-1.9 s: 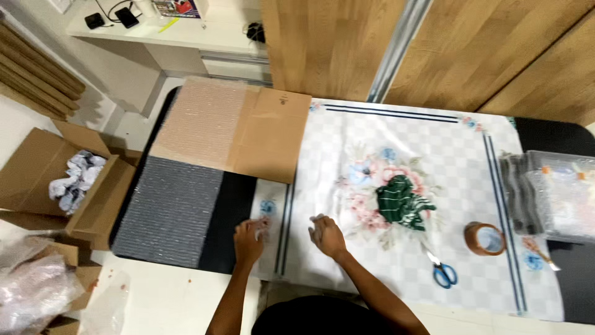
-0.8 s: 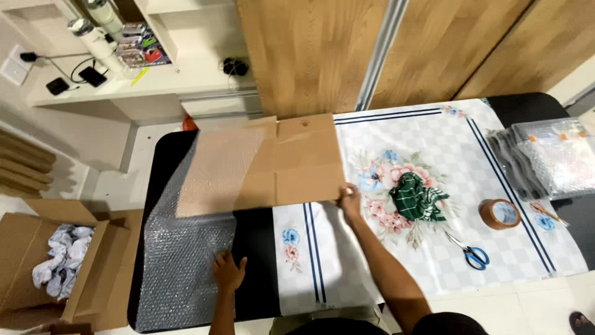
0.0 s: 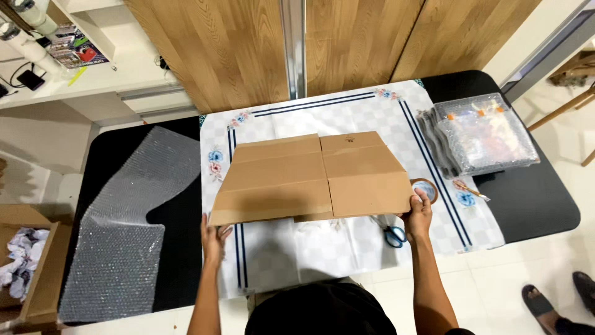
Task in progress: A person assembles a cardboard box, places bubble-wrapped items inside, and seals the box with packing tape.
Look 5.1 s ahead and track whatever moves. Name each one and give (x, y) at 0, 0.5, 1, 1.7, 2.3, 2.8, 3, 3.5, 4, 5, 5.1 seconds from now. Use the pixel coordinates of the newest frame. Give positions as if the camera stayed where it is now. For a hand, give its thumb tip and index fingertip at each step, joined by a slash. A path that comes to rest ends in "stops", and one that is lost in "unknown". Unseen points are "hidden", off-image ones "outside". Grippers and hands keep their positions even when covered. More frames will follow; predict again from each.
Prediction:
brown cardboard box: (314, 179) (335, 170) (326, 165) (332, 152) (321, 142) (310, 170) (308, 176) (313, 180) (312, 180) (250, 181) (251, 187)
left hand: (210, 225)/(203, 213) (222, 178)/(205, 172) (231, 170)/(212, 161) (213, 148)/(202, 144) (238, 128)/(234, 134) (223, 140)/(220, 144) (223, 146)/(221, 148) (227, 170)/(218, 156) (268, 159)/(223, 148) (188, 172)/(175, 172) (191, 175)/(180, 175)
right hand: (415, 195)/(417, 190) (424, 174)/(430, 160) (425, 157)/(427, 158) (466, 128)/(465, 107) (403, 134)/(402, 127) (412, 146)/(409, 155) (427, 159)/(412, 157) (401, 172)/(397, 157) (441, 177)/(387, 189) (314, 193)/(318, 163) (313, 192)/(317, 166)

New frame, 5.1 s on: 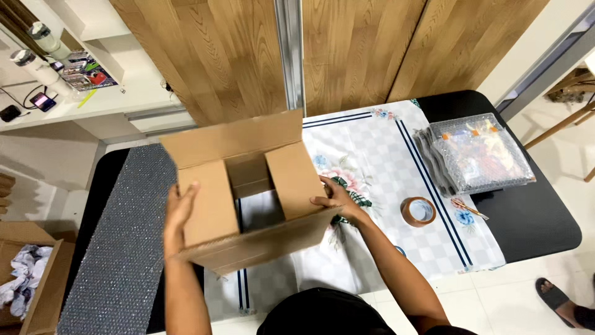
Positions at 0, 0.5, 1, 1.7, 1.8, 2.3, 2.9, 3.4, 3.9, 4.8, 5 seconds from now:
brown cardboard box: (249, 194) (290, 176) (273, 178) (268, 179) (267, 179) (271, 185) (273, 186) (270, 191) (269, 192) (279, 193) (271, 194)
green checked cloth: (356, 202) (356, 202) (356, 202) (356, 202) (356, 202) (356, 202) (356, 202) (356, 202) (344, 195) (228, 177) (295, 162)
left hand: (193, 183)/(183, 184) (239, 169)/(225, 161) (164, 228)/(208, 205) (258, 218)/(250, 205) (272, 224)/(258, 210) (269, 221)/(257, 208) (250, 180)/(241, 168) (236, 188)/(224, 175) (227, 188)/(218, 176) (207, 191)/(212, 179) (209, 190)/(216, 179)
right hand: (308, 198)/(312, 174) (346, 186)/(354, 167) (372, 188)/(354, 165) (328, 188)/(340, 153) (315, 175)/(322, 136) (281, 178)/(287, 160) (300, 169)/(309, 148) (314, 172)/(323, 164) (347, 215)/(345, 204) (237, 206)/(222, 190) (307, 187)/(307, 175)

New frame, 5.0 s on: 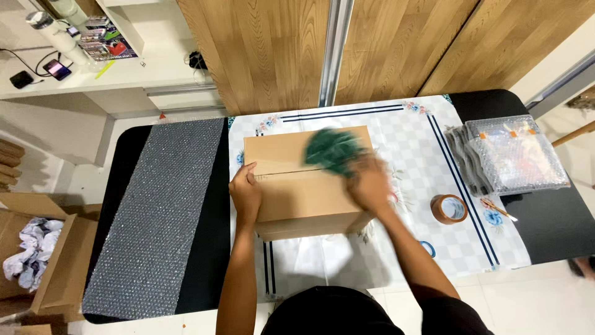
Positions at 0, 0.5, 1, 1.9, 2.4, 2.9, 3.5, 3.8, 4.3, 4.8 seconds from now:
brown cardboard box: (309, 182) (318, 178) (334, 176) (333, 181) stops
green checked cloth: (333, 151) (419, 167) stops
brown packing tape roll: (449, 208) (449, 208) (449, 208) (452, 189) (489, 177) (481, 183) (456, 184) (454, 185) (468, 183) (448, 170)
left hand: (249, 174)/(257, 163) (256, 176)/(258, 162) (274, 163)/(270, 156) (430, 190)/(433, 172) (494, 208)/(459, 141) (452, 207)/(477, 166) (429, 210)/(455, 170) (429, 208)/(453, 172) (468, 190)/(471, 178) (427, 161)/(428, 165)
right hand: (349, 178)/(348, 165) (375, 168)/(381, 158) (405, 167)/(393, 161) (450, 203)/(454, 195) (481, 202)/(481, 191) (483, 191)/(485, 176) (457, 192)/(464, 172) (461, 185)/(461, 184) (473, 181)/(472, 182) (418, 194)/(443, 175)

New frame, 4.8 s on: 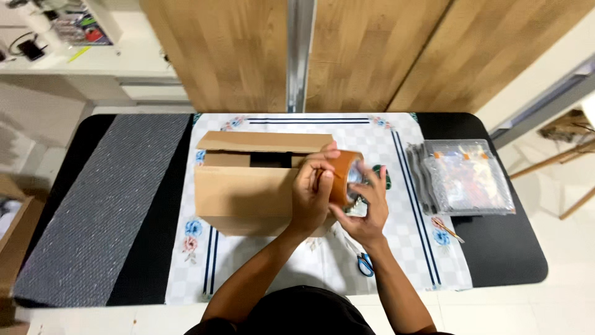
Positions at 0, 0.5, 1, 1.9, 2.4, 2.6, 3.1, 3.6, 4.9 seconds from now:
brown cardboard box: (260, 182) (260, 182) (260, 182) (260, 182) (260, 182) (260, 182) (260, 182) (265, 183) (273, 180)
brown packing tape roll: (347, 179) (286, 152) (258, 150) (240, 157) (233, 154) (231, 153) (229, 152) (228, 151) (339, 152)
left hand: (332, 169)/(335, 173) (243, 147)/(246, 146) (200, 136)/(199, 134) (199, 157)/(198, 156) (202, 165)/(202, 161) (199, 166)/(201, 163) (202, 170)/(197, 169) (216, 173)/(205, 152) (235, 175)/(209, 149)
right hand: (327, 202)/(351, 184) (278, 168)/(285, 139) (275, 149)/(274, 128) (256, 166)/(257, 139) (250, 167)/(256, 147) (247, 167)/(254, 145) (245, 169)/(252, 146) (242, 173)/(245, 144) (349, 161)/(334, 137)

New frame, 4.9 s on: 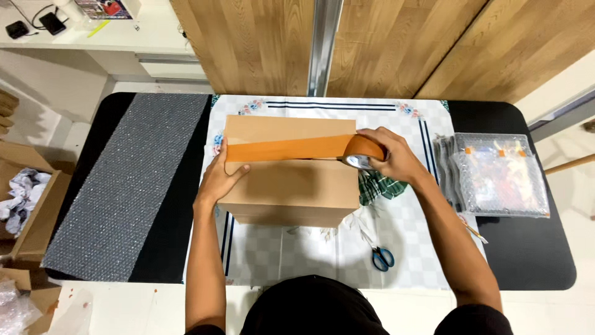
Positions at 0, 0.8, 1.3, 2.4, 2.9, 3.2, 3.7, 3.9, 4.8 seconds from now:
brown packing tape roll: (363, 152) (372, 164) (372, 166) (373, 166) (374, 167) (376, 168) (372, 171) (372, 171) (381, 160)
blue-handled scissors: (379, 255) (379, 255) (379, 255) (376, 248) (373, 240) (383, 219) (384, 196) (385, 194) (383, 210)
left hand: (251, 166)/(226, 137) (251, 166)/(227, 137) (344, 174)/(330, 143) (377, 146)/(382, 144) (380, 159)/(380, 156) (383, 157)/(380, 155) (377, 160)/(376, 156) (376, 161)/(375, 156) (384, 158)/(380, 154)
right hand: (372, 157)/(357, 130) (376, 164)/(357, 158) (371, 163)/(367, 150) (380, 254)/(384, 247) (371, 247)/(377, 246) (384, 218)/(376, 224) (385, 189)/(382, 205) (385, 185)/(381, 201) (383, 208)/(377, 214)

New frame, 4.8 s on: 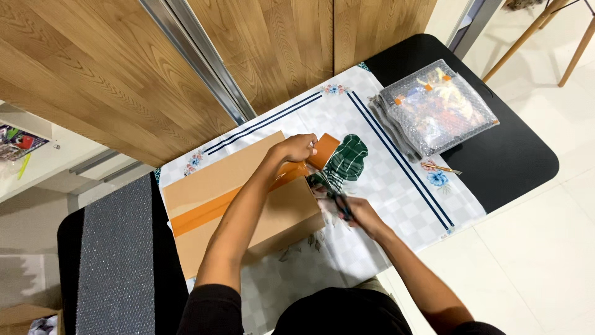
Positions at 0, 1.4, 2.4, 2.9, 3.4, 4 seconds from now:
brown cardboard box: (239, 207) (239, 207) (241, 205) (241, 190) (254, 203) (242, 203)
brown packing tape roll: (323, 152) (373, 193) stops
blue-handled scissors: (338, 201) (356, 230) stops
left hand: (317, 153)/(313, 150) (299, 178)/(286, 157) (295, 178)/(276, 155) (170, 225)/(181, 226) (139, 249)/(144, 223) (148, 236)/(166, 229)
right hand: (336, 201)/(335, 208) (304, 157)/(301, 169) (302, 171)/(295, 156) (293, 160)/(294, 155) (325, 173)/(335, 171) (294, 168)/(303, 167)

